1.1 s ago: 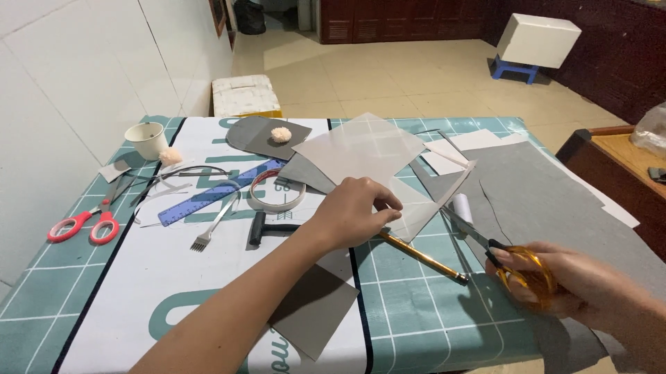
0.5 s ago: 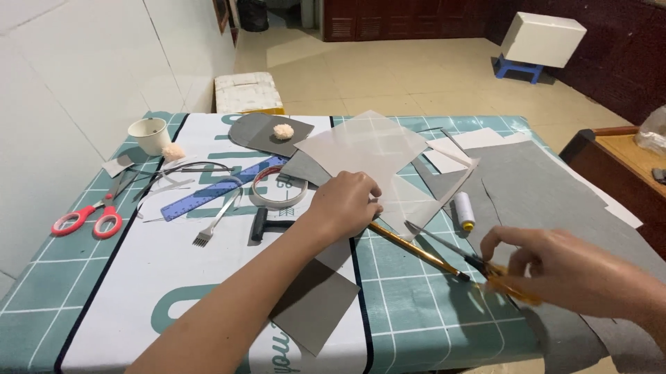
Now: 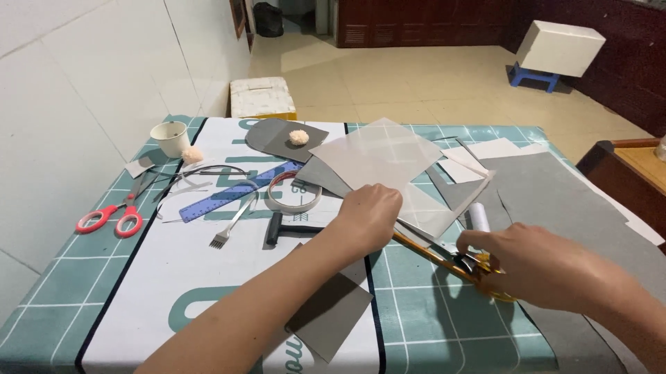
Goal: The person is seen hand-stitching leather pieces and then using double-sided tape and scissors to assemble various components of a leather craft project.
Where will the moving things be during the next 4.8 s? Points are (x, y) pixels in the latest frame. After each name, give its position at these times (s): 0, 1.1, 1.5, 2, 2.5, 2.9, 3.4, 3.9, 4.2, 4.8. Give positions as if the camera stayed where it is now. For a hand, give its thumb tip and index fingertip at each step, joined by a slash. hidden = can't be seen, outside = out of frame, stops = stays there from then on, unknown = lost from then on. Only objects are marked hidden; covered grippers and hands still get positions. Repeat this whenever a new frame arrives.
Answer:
gold-handled scissors: (471, 267) hidden hidden (425, 234) stops
length of white thread: (399, 213) (371, 193) (346, 186) (348, 185) (349, 192) (335, 189) (332, 177) (339, 202) (346, 210) (344, 224)
left hand: (372, 218)/(384, 223) (362, 192)/(362, 197) (339, 194)/(349, 181) (342, 173)/(348, 172) (346, 183)/(353, 195) (314, 187)/(319, 188) (311, 152)/(312, 150) (330, 164)/(331, 169) (343, 184)/(343, 198) (347, 204)/(346, 219)
right hand: (480, 285)/(462, 255) (373, 162)/(359, 169) (355, 182)/(343, 190) (347, 199)/(333, 207) (359, 193)/(343, 193) (365, 186)/(349, 189) (359, 204)/(345, 206) (353, 215)/(342, 221) (358, 214)/(346, 220) (346, 231)/(341, 244)

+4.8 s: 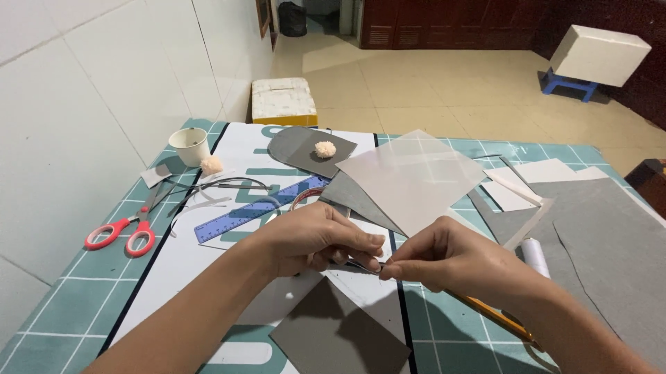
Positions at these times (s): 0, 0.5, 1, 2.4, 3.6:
length of white thread: (380, 264) (380, 260) (382, 260) (373, 230) (388, 227)
left hand: (385, 241)/(381, 256) (384, 243)/(381, 257) (383, 252)/(382, 257) (368, 187)/(384, 198) (387, 229)/(387, 232)
right hand: (382, 273)/(375, 287) (382, 270)/(378, 286) (386, 258)/(383, 280) (390, 239)/(372, 248) (397, 229)/(390, 233)

